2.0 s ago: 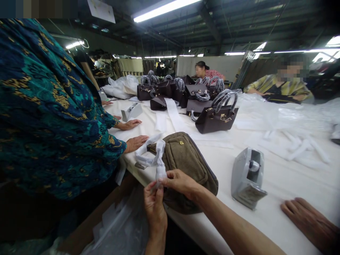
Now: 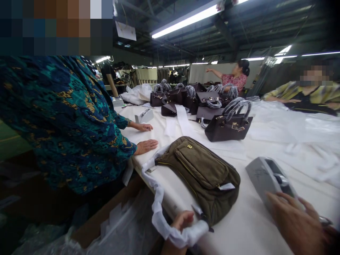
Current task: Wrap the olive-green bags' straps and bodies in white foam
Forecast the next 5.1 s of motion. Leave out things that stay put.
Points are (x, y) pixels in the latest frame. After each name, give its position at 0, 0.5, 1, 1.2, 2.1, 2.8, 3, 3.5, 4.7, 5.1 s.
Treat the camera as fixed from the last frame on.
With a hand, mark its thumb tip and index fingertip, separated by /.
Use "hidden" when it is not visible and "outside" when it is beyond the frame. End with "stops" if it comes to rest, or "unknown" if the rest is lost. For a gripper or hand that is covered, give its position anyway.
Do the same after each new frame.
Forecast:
olive-green shoulder bag: (199, 177) (195, 172) (231, 213) (231, 217) (238, 211) (238, 230) (245, 230) (252, 238) (247, 236) (245, 236)
gray tape dispenser: (274, 188) (274, 188) (274, 188) (274, 188) (338, 207) outside stops

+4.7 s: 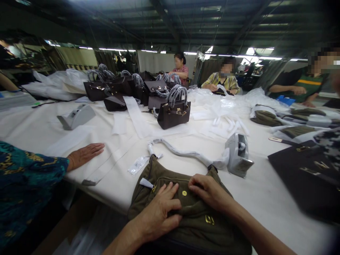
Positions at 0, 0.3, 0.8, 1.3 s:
left hand: (177, 221)/(181, 218) (177, 222)/(180, 219) (177, 221)/(181, 218) (185, 201)/(185, 193)
right hand: (190, 189)/(190, 192) (184, 193)/(182, 195) (240, 192)/(238, 200) (255, 199)/(256, 200)

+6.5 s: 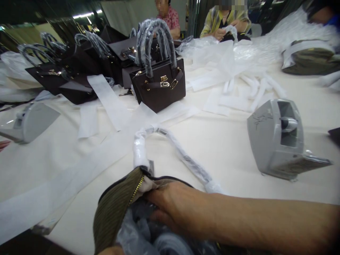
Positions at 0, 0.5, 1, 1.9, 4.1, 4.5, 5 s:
olive-green shoulder bag: (146, 220) (180, 218) (196, 228) (195, 239) (197, 215) (195, 220) (239, 191)

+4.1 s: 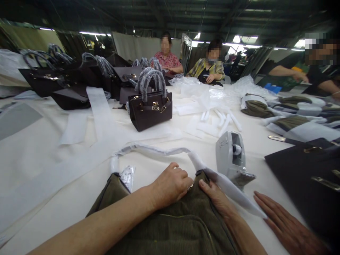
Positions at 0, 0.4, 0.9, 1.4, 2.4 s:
olive-green shoulder bag: (167, 220) (164, 222) (200, 197) (179, 210) (154, 232)
left hand: (188, 187)/(187, 187) (184, 193)/(181, 194) unknown
right hand: (199, 179)/(195, 180) (196, 179)/(197, 183) (199, 188)/(192, 183) (203, 187)/(203, 188) (143, 210)/(149, 208)

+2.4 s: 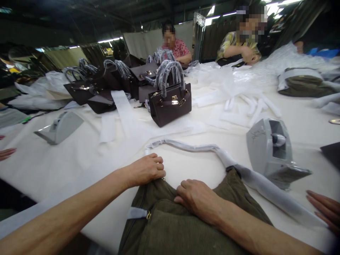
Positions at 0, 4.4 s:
olive-green shoulder bag: (189, 220) (197, 193)
long white foam strip: (90, 174) outside
left hand: (163, 177)/(161, 178) outside
right hand: (176, 199)/(181, 198) outside/(207, 239)

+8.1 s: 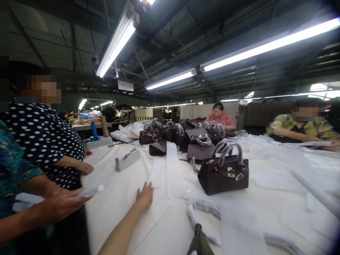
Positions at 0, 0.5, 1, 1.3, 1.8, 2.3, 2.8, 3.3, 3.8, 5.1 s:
olive-green shoulder bag: (201, 245) (201, 245) (201, 245) (201, 245) (201, 245) (201, 245) (201, 245) (201, 245) outside outside
short white foam sheet: (158, 172) (166, 212) outside hidden hidden hidden hidden hidden outside outside
rolled white foam tube: hidden (232, 226) hidden hidden hidden hidden hidden hidden hidden outside

